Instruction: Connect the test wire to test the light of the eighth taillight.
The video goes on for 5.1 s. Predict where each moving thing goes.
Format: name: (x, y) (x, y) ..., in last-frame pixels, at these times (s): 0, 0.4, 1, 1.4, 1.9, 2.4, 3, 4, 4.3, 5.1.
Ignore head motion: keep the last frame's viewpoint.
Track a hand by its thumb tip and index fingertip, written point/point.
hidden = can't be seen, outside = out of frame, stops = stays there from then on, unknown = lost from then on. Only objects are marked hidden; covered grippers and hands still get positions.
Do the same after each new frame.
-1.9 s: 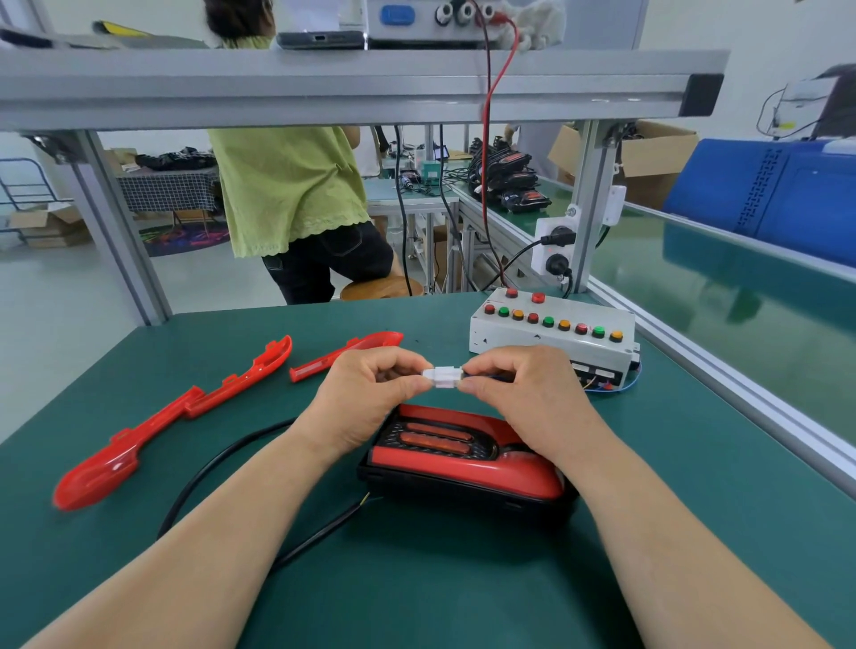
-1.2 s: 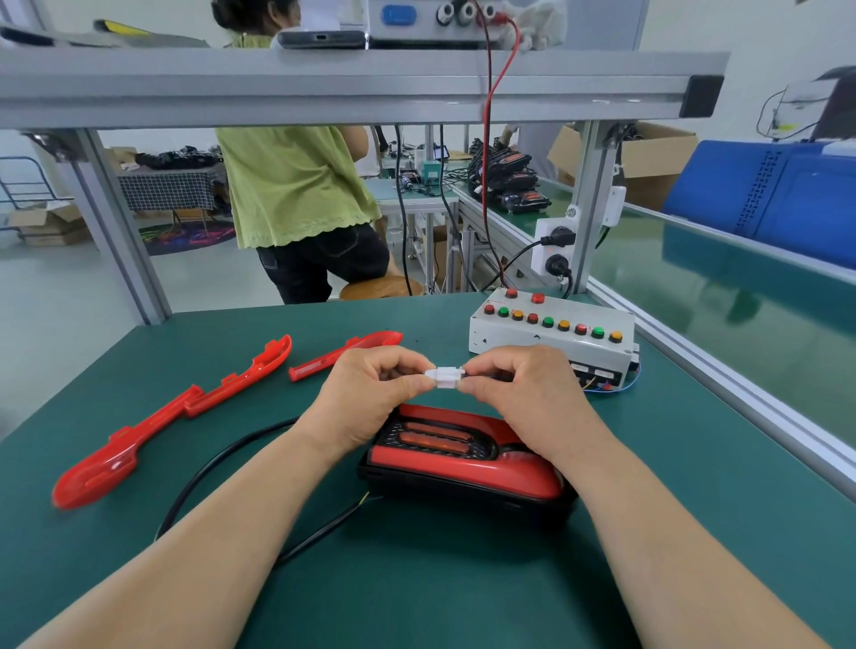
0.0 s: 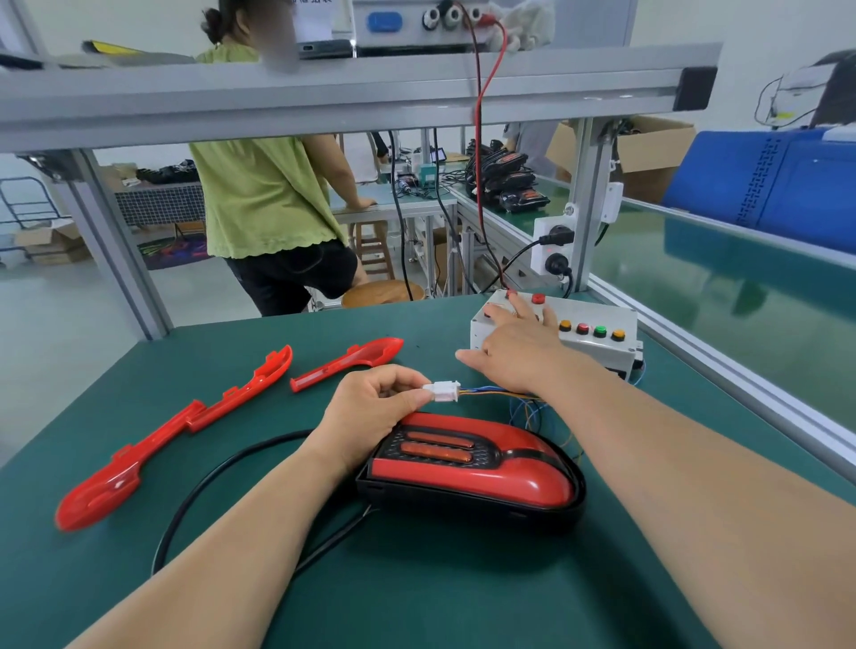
right hand: (456, 349)/(481, 352) (452, 345)/(481, 346) (515, 335)/(535, 302) (508, 337)/(526, 306) (502, 344)/(515, 309) (500, 345)/(514, 310) (502, 345)/(515, 309) (502, 346)/(514, 308) (501, 347)/(514, 308) (502, 349)/(515, 301)

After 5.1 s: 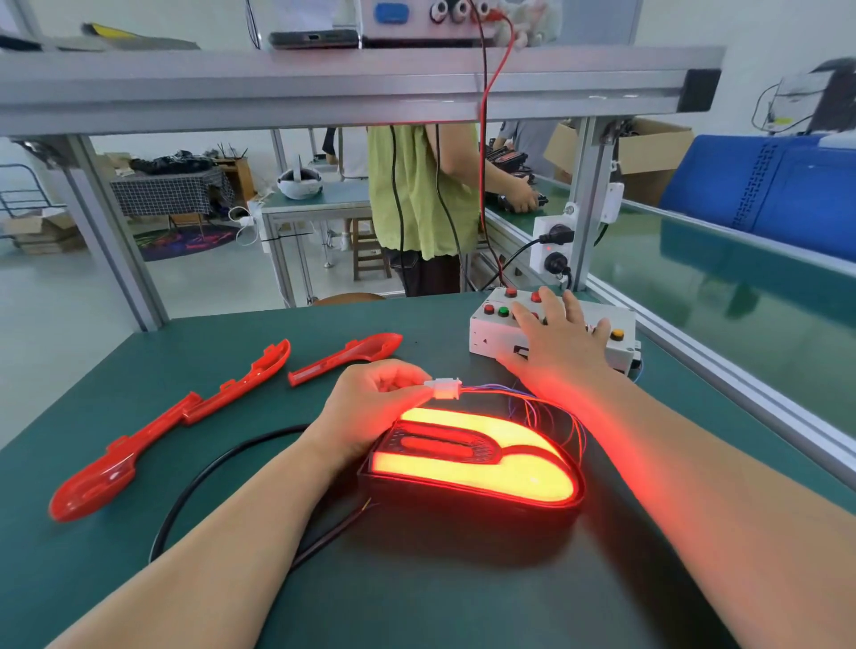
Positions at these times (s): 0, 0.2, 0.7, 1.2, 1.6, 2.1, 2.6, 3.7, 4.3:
multicolored test wires with white plug: (486, 389) (485, 389) (486, 389) (486, 388) (485, 389) (483, 389) (465, 388) (480, 380) (483, 376)
right hand: (501, 346)/(515, 299) (498, 349)/(513, 301) (501, 350)/(518, 301) (501, 348)/(518, 301) (501, 332)/(512, 301) (464, 351)/(475, 381) (459, 367)/(464, 402) (455, 386)/(451, 372) (454, 378)/(457, 380)

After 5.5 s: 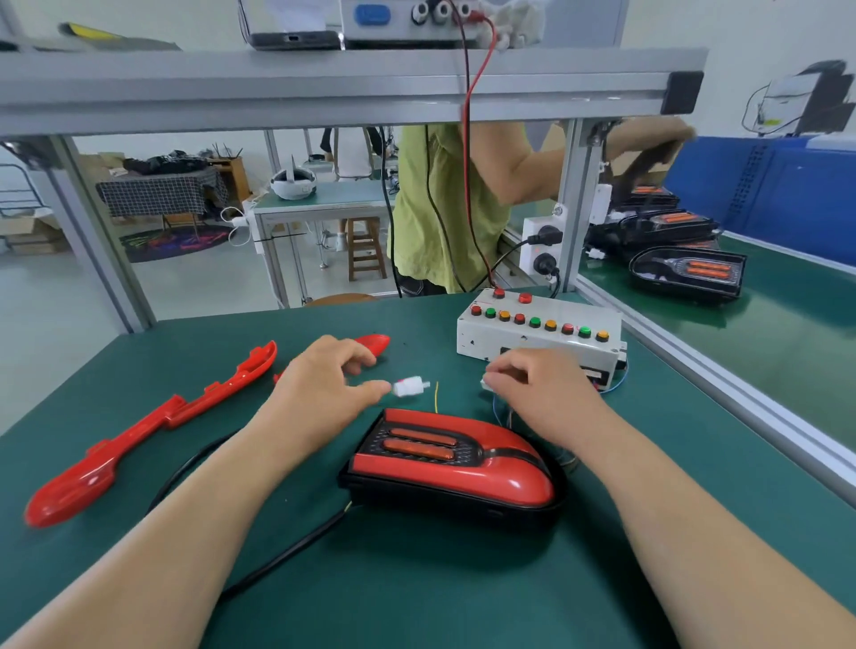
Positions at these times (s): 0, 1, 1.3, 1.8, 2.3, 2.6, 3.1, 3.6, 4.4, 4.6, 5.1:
red and black taillight with cable: (452, 462) (408, 346) (435, 351) (432, 350) (413, 387) (402, 377) (423, 348) (496, 308) (416, 354) (415, 355) (437, 352)
multicolored test wires with white plug: (498, 399) (540, 436) stops
left hand: (386, 381)/(377, 365) (353, 349)/(376, 369) (379, 357)/(388, 370) (297, 435)/(277, 441) (338, 370)/(354, 369) (335, 344)/(353, 335) (361, 363)/(352, 332) (348, 365)/(346, 359) (389, 358)/(415, 351) (384, 355)/(411, 349) (347, 323)/(420, 330)
right hand: (487, 374)/(483, 379) (469, 337)/(445, 374) (469, 342)/(433, 367) (471, 342)/(438, 356) (453, 344)/(424, 375) (453, 346)/(420, 363) (475, 325)/(428, 341) (546, 316)/(491, 308) (469, 337)/(425, 351) (466, 335)/(425, 351) (484, 333)/(449, 344)

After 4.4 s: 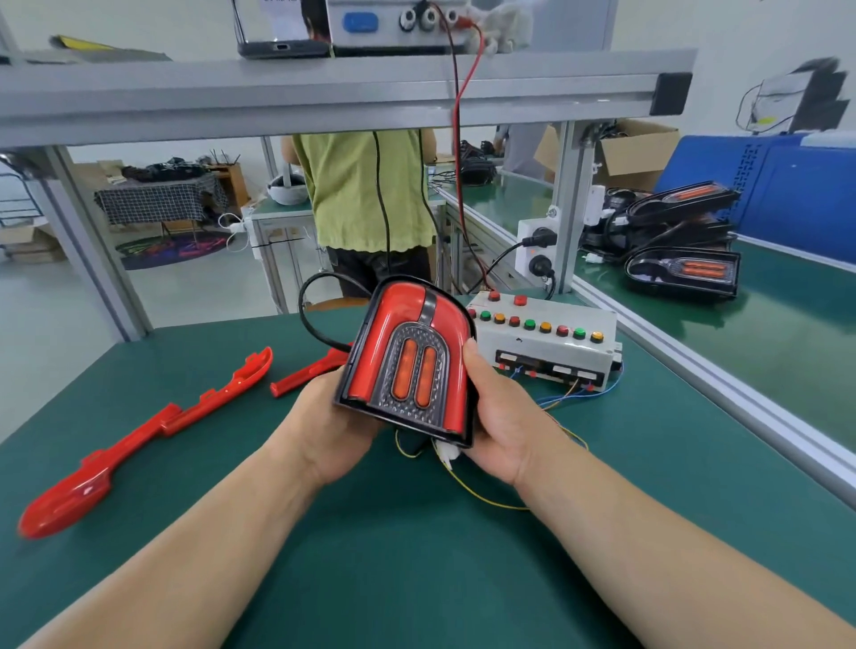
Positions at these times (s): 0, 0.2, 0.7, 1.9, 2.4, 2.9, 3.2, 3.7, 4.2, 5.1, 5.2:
red and black taillight with cable: (409, 359) (409, 360) (430, 356) (477, 376) (595, 379) (786, 379) outside outside hidden outside outside
left hand: (383, 363)/(410, 355) (378, 360)/(405, 353) (340, 329)/(413, 335) (384, 345)/(459, 359) (491, 329)/(565, 358) (656, 310)/(746, 353) (832, 302)/outside outside unknown
right hand: (462, 341)/(419, 356) (459, 339)/(419, 355) (478, 336)/(443, 348) (548, 351)/(495, 354) (690, 349)/(611, 354) outside/(816, 354) outside outside unknown

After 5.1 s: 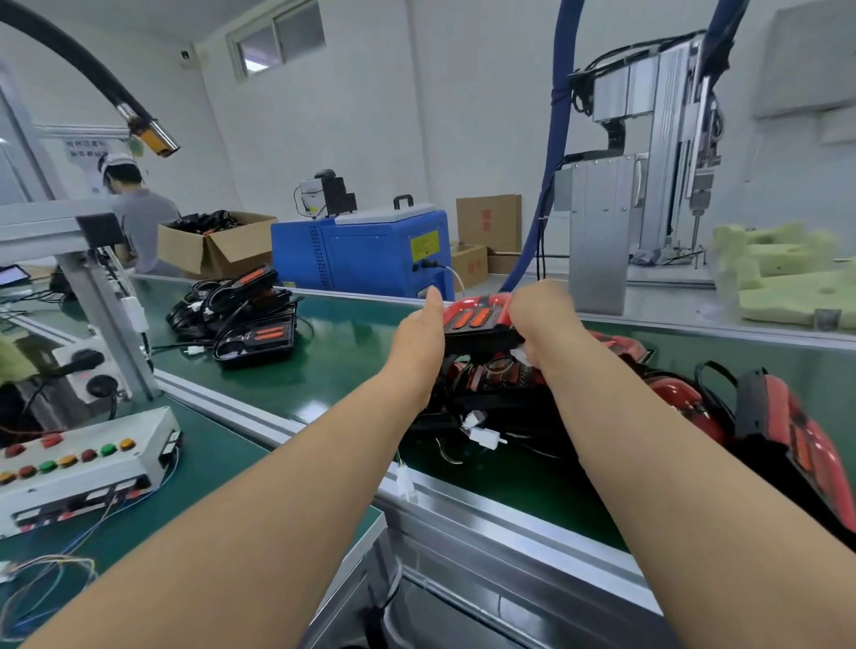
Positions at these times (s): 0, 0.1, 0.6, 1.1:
left hand: (429, 285)/(451, 316) (432, 291)/(449, 309) (439, 303)/(444, 325) (445, 304)/(446, 325)
right hand: (497, 300)/(496, 303) (499, 320)/(505, 318) (487, 313)/(493, 299) (482, 331)/(478, 332)

